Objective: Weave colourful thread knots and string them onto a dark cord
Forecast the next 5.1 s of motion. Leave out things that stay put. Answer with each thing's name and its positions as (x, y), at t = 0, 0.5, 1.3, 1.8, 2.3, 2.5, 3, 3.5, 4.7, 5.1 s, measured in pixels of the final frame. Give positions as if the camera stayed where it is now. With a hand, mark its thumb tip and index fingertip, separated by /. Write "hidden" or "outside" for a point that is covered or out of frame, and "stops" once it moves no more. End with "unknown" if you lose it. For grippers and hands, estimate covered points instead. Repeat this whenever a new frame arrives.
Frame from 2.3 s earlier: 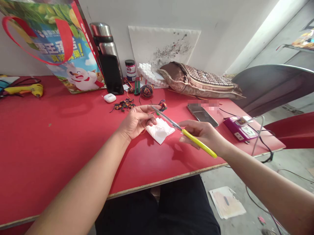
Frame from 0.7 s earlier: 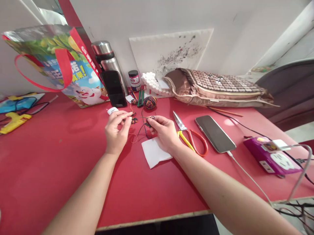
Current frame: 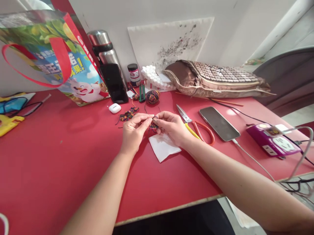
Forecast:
short piece of colourful thread: (146, 129) (145, 136) (144, 136) (145, 136) stops
left hand: (152, 119)/(154, 118) (154, 117)/(154, 117) (155, 119)/(150, 118) (156, 120)/(151, 117) (158, 123)/(154, 118) (160, 124)/(156, 120) (160, 122)/(156, 120) (159, 122)/(154, 121) (157, 124)/(152, 119) (156, 122)/(150, 120)

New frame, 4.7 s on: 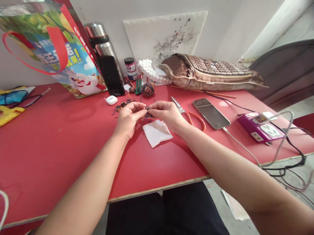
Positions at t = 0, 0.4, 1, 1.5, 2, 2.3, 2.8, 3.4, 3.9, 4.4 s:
dark cord with colourful knots: (148, 113) (147, 114) (145, 116) (149, 114) (147, 111) (146, 111) (147, 112) (148, 112) (150, 116) (150, 119)
short piece of colourful thread: (140, 123) (139, 122) (140, 122) (150, 109) (152, 107) (152, 107) (154, 107) (155, 107) (153, 110) (153, 111)
left hand: (149, 111)/(144, 107) (148, 110)/(143, 109) (149, 112)/(143, 108) (154, 113)/(147, 112) (152, 114)/(147, 109) (152, 113)/(147, 109) (154, 114)/(149, 111) (153, 114)/(151, 108) (153, 116)/(152, 115) (155, 114)/(152, 117)
right hand: (146, 111)/(148, 110) (148, 112)/(148, 111) (145, 110)/(145, 108) (151, 106)/(153, 109) (154, 103)/(157, 105) (154, 102)/(158, 104) (152, 98)/(159, 102) (154, 100)/(158, 99) (153, 103)/(155, 101) (153, 102)/(157, 100)

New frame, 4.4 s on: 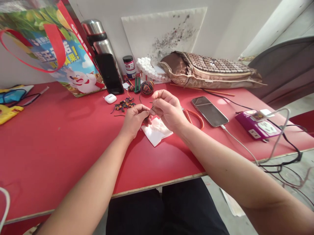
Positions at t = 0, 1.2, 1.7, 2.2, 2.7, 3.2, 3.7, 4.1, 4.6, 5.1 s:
dark cord with colourful knots: (148, 117) (147, 107) (146, 107) (146, 106) (146, 107) (148, 107) (148, 105) (147, 104) (147, 104) (147, 108)
left hand: (153, 112)/(151, 114) (147, 105)/(150, 106) (146, 105)/(147, 103) (145, 108)/(147, 100) (144, 106)/(146, 106) (148, 106)/(146, 106) (150, 107)/(146, 104) (147, 101)/(145, 105) (146, 106)/(141, 101) (148, 110)/(146, 104)
right hand: (151, 100)/(155, 97) (147, 109)/(149, 108) (146, 107)/(148, 107) (149, 109)/(148, 108) (147, 109)/(147, 105) (151, 105)/(150, 108) (150, 104)/(150, 105) (148, 101)/(147, 102) (157, 96)/(158, 96) (148, 109)/(149, 100)

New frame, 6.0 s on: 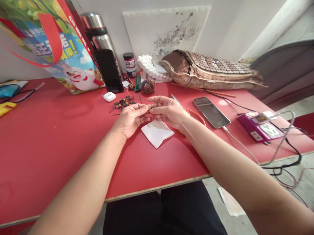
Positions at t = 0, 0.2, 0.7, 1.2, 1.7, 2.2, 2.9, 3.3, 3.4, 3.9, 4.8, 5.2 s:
dark cord with colourful knots: (151, 108) (150, 109) (150, 104) (146, 106) (145, 108) (143, 107) (140, 106) (141, 107) (140, 107) (144, 110) stops
left hand: (151, 106)/(148, 108) (150, 106)/(148, 109) (145, 98)/(145, 104) (148, 107)/(147, 101) (147, 108)/(145, 101) (149, 110)/(150, 103) (142, 109)/(146, 102) (143, 109)/(147, 103) (145, 108)/(147, 104) (149, 110)/(149, 110) (153, 110)/(152, 110) (150, 111)/(149, 112)
right hand: (150, 112)/(149, 101) (151, 112)/(148, 101) (152, 109)/(151, 102) (157, 108)/(151, 106) (149, 109)/(150, 109) (151, 109)/(149, 103) (153, 103)/(152, 107) (154, 98)/(156, 101) (150, 99)/(153, 102) (151, 103)/(153, 105) (153, 102)/(158, 105) (153, 106)/(157, 109)

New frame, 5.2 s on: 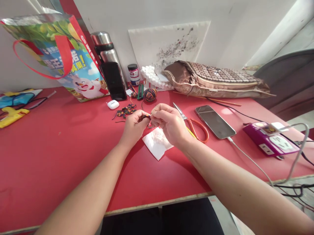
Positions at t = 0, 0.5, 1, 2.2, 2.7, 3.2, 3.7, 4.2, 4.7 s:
left hand: (151, 120)/(151, 121) (151, 121)/(153, 119) (152, 122)/(152, 122) (145, 117)/(146, 116) (146, 118)/(149, 117) (150, 117)/(150, 120) (145, 115)/(147, 116) (145, 119)/(148, 111) (146, 117)/(145, 114)
right hand: (154, 115)/(158, 118) (158, 108)/(162, 110) (155, 114)/(159, 116) (155, 118)/(151, 118) (152, 118)/(153, 121) (149, 118)/(152, 121) (154, 120)/(152, 122) (152, 121)/(152, 122) (152, 118)/(153, 119)

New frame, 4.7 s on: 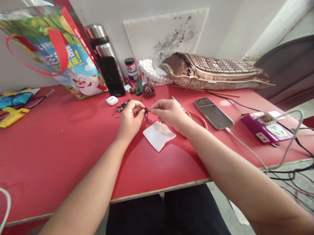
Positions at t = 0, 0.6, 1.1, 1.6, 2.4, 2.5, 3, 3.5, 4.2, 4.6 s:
dark cord with colourful knots: (146, 112) (152, 118) (150, 115) (149, 115) (146, 107) (146, 107) (149, 106) (147, 107) (146, 108) (148, 111)
left hand: (145, 111)/(144, 109) (155, 114)/(147, 109) (151, 109)/(147, 107) (155, 111)/(151, 109) (144, 105)/(142, 106) (145, 105)/(142, 106) (149, 105)/(145, 109) (149, 104)/(144, 108) (145, 105)/(143, 108) (148, 108)/(145, 110)
right hand: (151, 112)/(152, 113) (148, 109)/(150, 112) (149, 106)/(151, 109) (147, 107)/(147, 105) (152, 103)/(154, 107) (151, 103)/(153, 106) (150, 109)/(152, 109) (152, 112)/(152, 110) (151, 112)/(149, 109) (147, 114)/(157, 120)

